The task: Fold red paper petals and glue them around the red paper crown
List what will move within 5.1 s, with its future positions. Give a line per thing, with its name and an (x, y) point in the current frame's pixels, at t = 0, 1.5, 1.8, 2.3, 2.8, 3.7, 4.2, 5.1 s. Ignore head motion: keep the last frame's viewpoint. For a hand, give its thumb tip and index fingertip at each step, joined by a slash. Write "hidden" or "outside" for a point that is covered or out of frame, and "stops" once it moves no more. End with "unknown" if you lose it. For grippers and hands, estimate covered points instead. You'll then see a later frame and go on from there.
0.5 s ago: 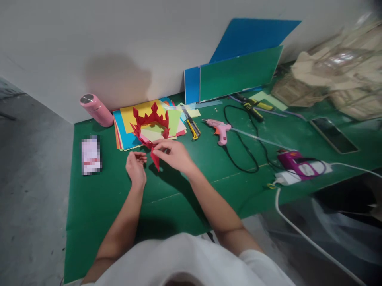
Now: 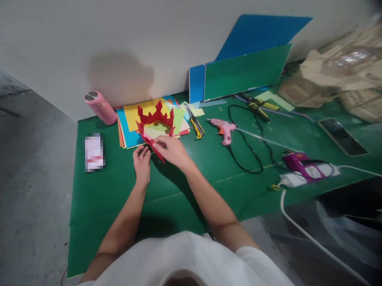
red paper crown: (156, 130) (159, 141) stops
left hand: (150, 150)/(142, 148) (160, 154)/(154, 143) (160, 154)/(155, 143) (159, 153)/(153, 143) (158, 152)/(153, 142) (159, 153)/(156, 144) (159, 152)/(155, 144) (154, 150)/(155, 147)
right hand: (155, 145)/(153, 147) (175, 130)/(173, 132) (174, 130)/(172, 132) (173, 131)/(171, 133) (167, 137)/(170, 131) (167, 147)/(167, 120) (167, 147)/(166, 125) (168, 149)/(163, 126)

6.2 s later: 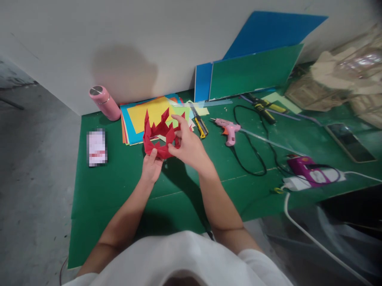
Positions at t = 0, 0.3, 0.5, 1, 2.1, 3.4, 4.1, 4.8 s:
red paper crown: (162, 137) (162, 138) (162, 136) (163, 136) (148, 126) hidden (145, 106) (145, 106)
left hand: (156, 147)/(157, 140) (156, 146)/(158, 140) (154, 146)/(156, 140) (152, 145)/(154, 140) (139, 137)/(141, 133) unknown
right hand: (173, 145)/(170, 118) (172, 147)/(169, 118) (170, 144)/(171, 115) (231, 146)/(235, 139) (183, 149)/(179, 140) (178, 140)/(173, 139) (175, 142)/(170, 138) (175, 137)/(169, 128)

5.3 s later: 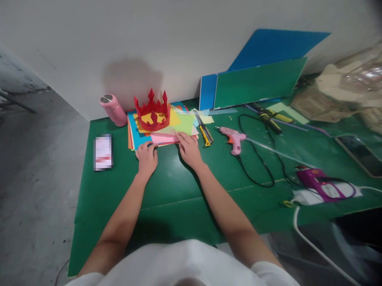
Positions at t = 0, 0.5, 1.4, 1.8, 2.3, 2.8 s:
left hand: (154, 150)/(157, 147) (155, 151)/(158, 145) (157, 152)/(160, 149) (158, 152)/(161, 148) (161, 150)/(162, 142) (162, 143)/(160, 138)
right hand: (181, 144)/(175, 134) (180, 147)/(174, 139) (179, 148)/(173, 139) (181, 148)/(175, 144) (177, 148)/(173, 143) (181, 146)/(176, 140)

